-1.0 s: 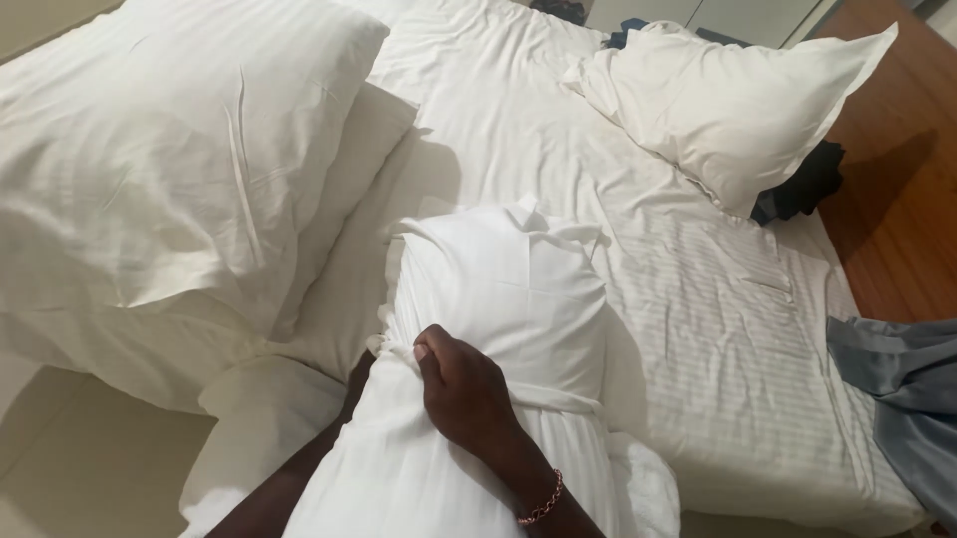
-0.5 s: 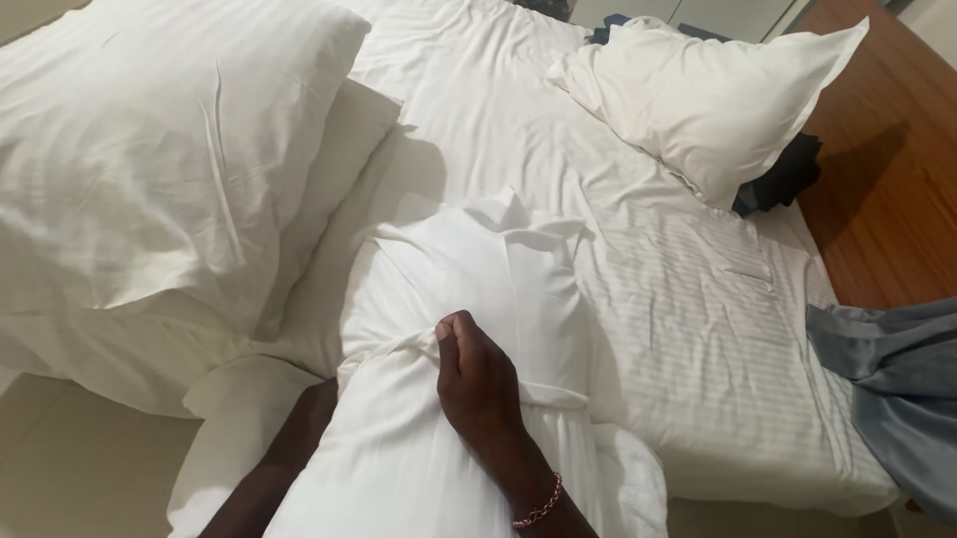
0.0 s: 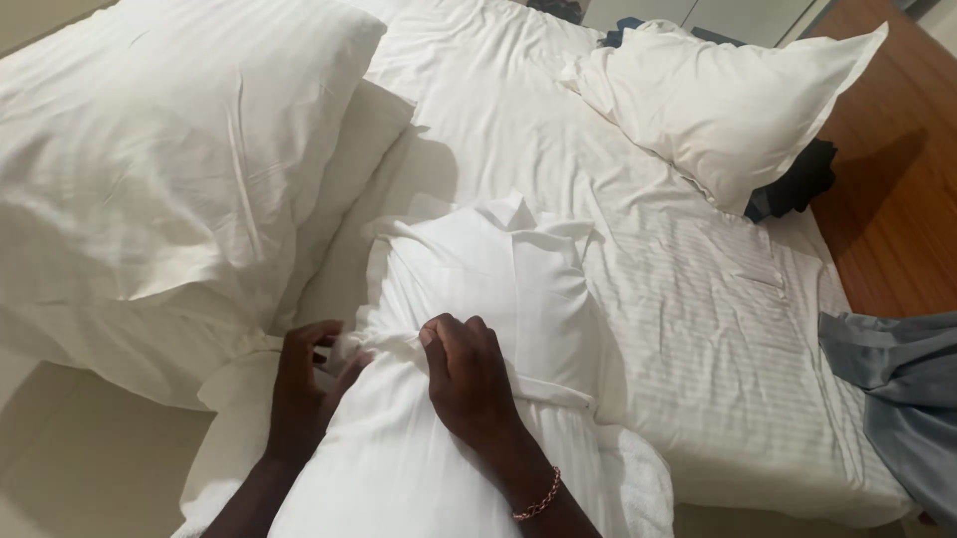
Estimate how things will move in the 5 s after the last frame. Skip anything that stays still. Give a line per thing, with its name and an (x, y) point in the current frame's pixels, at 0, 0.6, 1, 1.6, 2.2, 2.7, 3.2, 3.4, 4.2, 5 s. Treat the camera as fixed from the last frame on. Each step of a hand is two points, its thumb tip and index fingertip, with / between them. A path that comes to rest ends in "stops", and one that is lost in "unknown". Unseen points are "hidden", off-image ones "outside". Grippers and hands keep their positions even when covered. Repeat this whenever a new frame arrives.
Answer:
left hand: (363, 362)/(336, 326) (358, 340)/(362, 339) (335, 341)/(347, 356) (343, 330)/(349, 345) (345, 330)/(345, 343) (383, 348)/(385, 347) (380, 348)/(373, 368) (385, 352)/(382, 364) (427, 357)/(425, 390) (502, 379)/(490, 384)
right hand: (425, 332)/(430, 346) (420, 337)/(427, 354) (386, 360)/(398, 359) (376, 351)/(382, 356) (377, 387)/(394, 361) (413, 348)/(416, 356) (436, 383)/(449, 380) (458, 376)/(462, 382) (495, 406)/(508, 377) (527, 384)/(525, 391)

